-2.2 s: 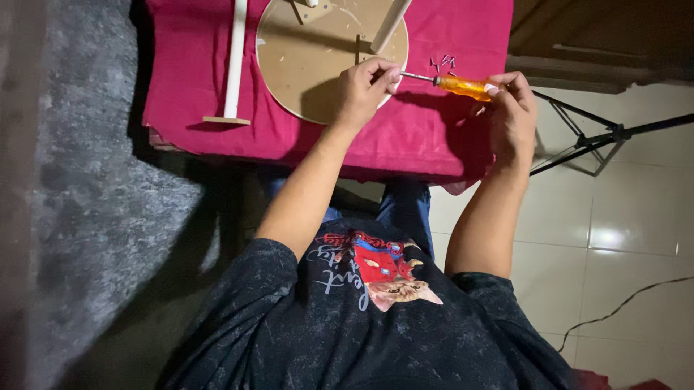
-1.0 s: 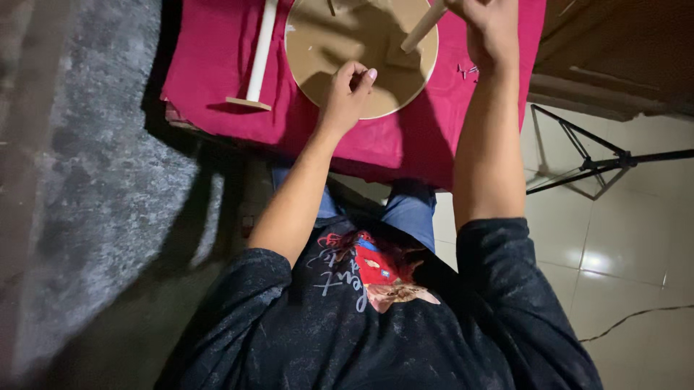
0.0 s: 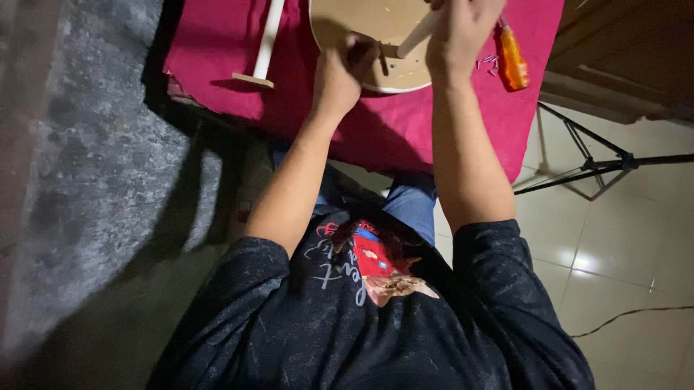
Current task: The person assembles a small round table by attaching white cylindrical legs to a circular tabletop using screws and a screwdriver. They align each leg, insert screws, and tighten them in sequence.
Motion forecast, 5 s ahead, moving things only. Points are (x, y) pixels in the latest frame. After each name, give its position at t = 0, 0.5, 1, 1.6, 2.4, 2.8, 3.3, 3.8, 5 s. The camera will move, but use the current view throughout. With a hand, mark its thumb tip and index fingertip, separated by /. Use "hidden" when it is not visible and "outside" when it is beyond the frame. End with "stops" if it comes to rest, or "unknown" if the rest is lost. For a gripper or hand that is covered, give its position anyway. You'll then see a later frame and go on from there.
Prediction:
white table leg with mounting plate: (419, 14) (395, 16) (392, 28) (392, 28) (390, 26) (389, 25) (393, 27) (406, 15) (379, 22)
left hand: (375, 50)/(373, 47) (360, 56)/(360, 49) (394, 91)/(398, 97) (346, 55)/(347, 47) (378, 62)/(376, 48) (379, 60)/(372, 59) (378, 64)/(368, 64) (377, 67)/(369, 60) (376, 76)/(373, 71)

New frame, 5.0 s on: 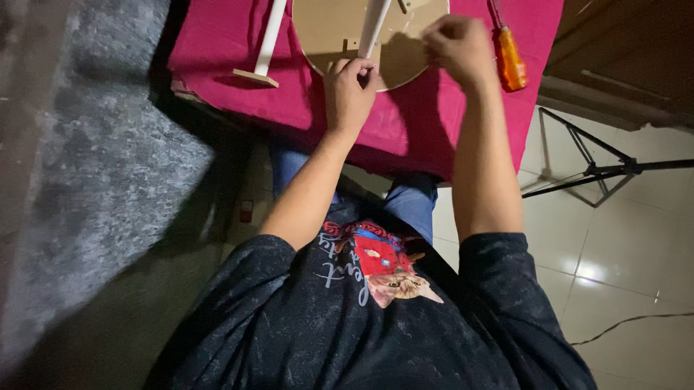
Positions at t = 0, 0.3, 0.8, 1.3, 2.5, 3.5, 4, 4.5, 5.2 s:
orange-handled screwdriver: (506, 43) (503, 40) (538, 21) (450, 36) (391, 39) (384, 43) (387, 42) (390, 32) (386, 39)
white table leg with mounting plate: (376, 16) (374, 22) (378, 21) outside outside outside outside outside outside
left hand: (373, 70)/(370, 66) (372, 68)/(367, 69) (373, 69)/(369, 68) (373, 69)/(369, 69) (371, 72)/(369, 72) (372, 72)/(370, 71) (360, 68)/(358, 55) (398, 45)/(385, 32) (396, 47)/(390, 33)
right hand: (431, 35)/(428, 40) (517, 53)/(533, 44) (545, 47)/(551, 44) (473, 36)/(490, 14) (406, 37)/(415, 17) (397, 50)/(404, 20) (396, 24)/(403, 3) (410, 31)/(404, 13) (406, 31)/outside

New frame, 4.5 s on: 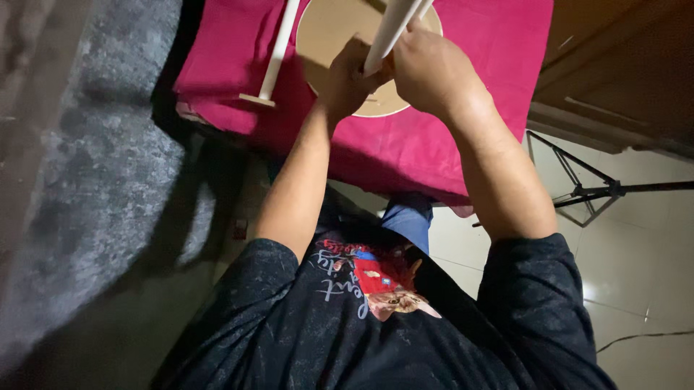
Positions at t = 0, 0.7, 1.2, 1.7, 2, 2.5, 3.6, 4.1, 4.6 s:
left hand: (395, 72)/(383, 60) (393, 74)/(388, 61) (395, 76)/(387, 55) (391, 74)/(382, 58) (399, 82)/(393, 60) (400, 77)/(394, 47) stops
right hand: (406, 60)/(400, 44) (402, 60)/(401, 28) (399, 59)/(412, 22) (394, 64)/(399, 35) (393, 63)/(410, 49) (402, 60)/(415, 57) (389, 56)/(415, 20) (397, 60)/(414, 14) (390, 55)/(419, 18)

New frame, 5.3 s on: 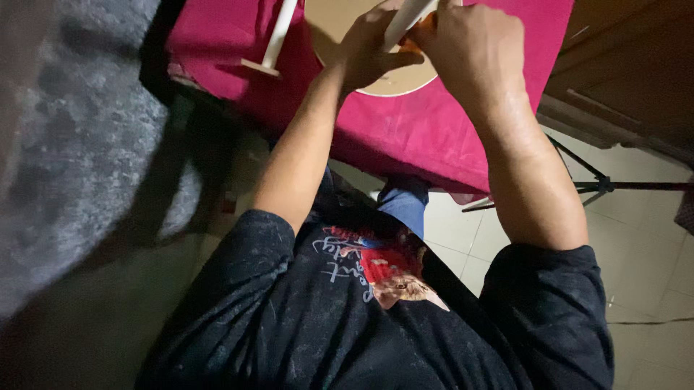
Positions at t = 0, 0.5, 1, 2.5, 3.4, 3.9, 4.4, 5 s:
orange-handled screwdriver: (412, 43) (411, 45) (412, 40) (406, 44) (414, 42) (408, 40) (410, 33) (401, 33)
white table leg with mounting plate: (410, 13) (415, 15) (409, 11) (405, 16) outside outside outside outside
left hand: (422, 63)/(411, 31) (422, 56)/(412, 27) (420, 55)/(415, 16) (406, 59)/(402, 24) (414, 54)/(405, 22) (413, 55)/(408, 30) (418, 47)/outside (412, 34)/outside
right hand: (411, 32)/(445, 17) (422, 19)/(441, 25) (423, 23)/(442, 18) (416, 39)/(429, 19) (423, 35)/(433, 11) (414, 32)/(427, 1) (406, 38)/(418, 2) (403, 34)/(423, 4)

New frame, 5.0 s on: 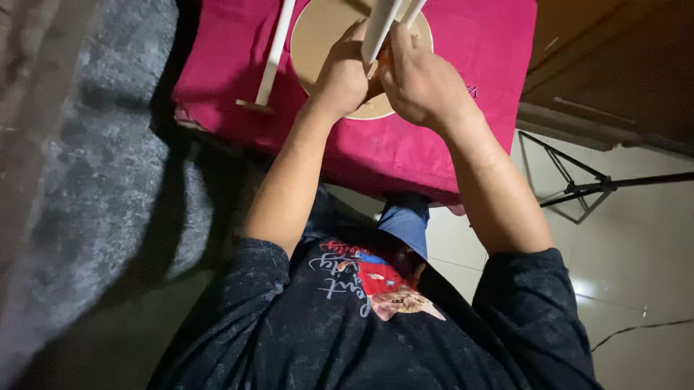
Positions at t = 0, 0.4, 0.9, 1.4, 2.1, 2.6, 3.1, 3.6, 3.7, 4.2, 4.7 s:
orange-handled screwdriver: (384, 60) (377, 57) (384, 64) (375, 71) (378, 69) (379, 84) (379, 77) (380, 78) (377, 82) (439, 52) (501, 41)
white table leg with mounting plate: (383, 17) (380, 22) (386, 26) (382, 30) (378, 35) (377, 38) (379, 43) (378, 40) (377, 42) (376, 47) (375, 37)
left hand: (394, 60)/(391, 27) (395, 65)/(391, 26) (400, 64)/(395, 30) (398, 64)/(391, 22) (398, 62)/(388, 38) (379, 99)/(365, 43) (376, 102)/(364, 62) (375, 102)/(365, 66) (374, 104)/(366, 74) (372, 102)/(362, 66) (371, 100)/(361, 58)
right hand: (386, 60)/(401, 33) (387, 55)/(399, 24) (397, 50)/(407, 34) (388, 43)/(408, 31) (392, 50)/(400, 33) (393, 49)/(400, 38) (393, 63)/(401, 41) (388, 64)/(395, 43) (388, 57)/(395, 40) (499, 34)/(507, 34) (508, 62)/(524, 56)

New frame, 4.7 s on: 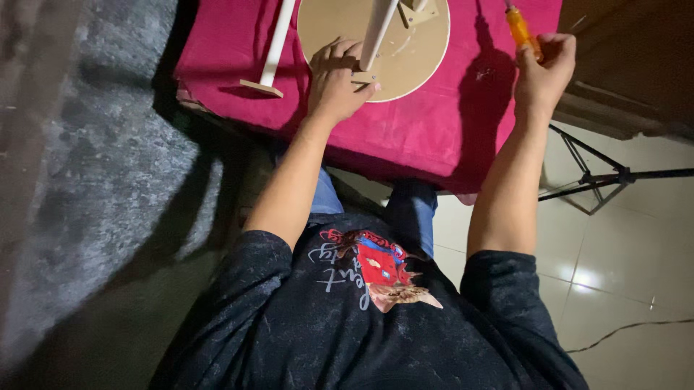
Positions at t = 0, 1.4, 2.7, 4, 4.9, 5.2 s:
orange-handled screwdriver: (518, 25) (488, 37) stops
round wooden tabletop: (373, 28) (385, 35) (389, 32) stops
white table leg with mounting plate: (381, 19) outside (435, 6) stops
white table leg with mounting plate: (282, 27) (286, 10) (343, 16) (466, 26) (498, 40) (520, 133)
white table leg with mounting plate: (420, 4) outside hidden hidden hidden hidden
left hand: (376, 87)/(365, 42) (282, 37)/(275, 26) (353, 48)/(358, 29) (380, 103)/(362, 61) (380, 103)/(394, 56) (381, 105)/(381, 51)
right hand: (524, 46)/(541, 40) (435, 27)/(434, 44) unknown

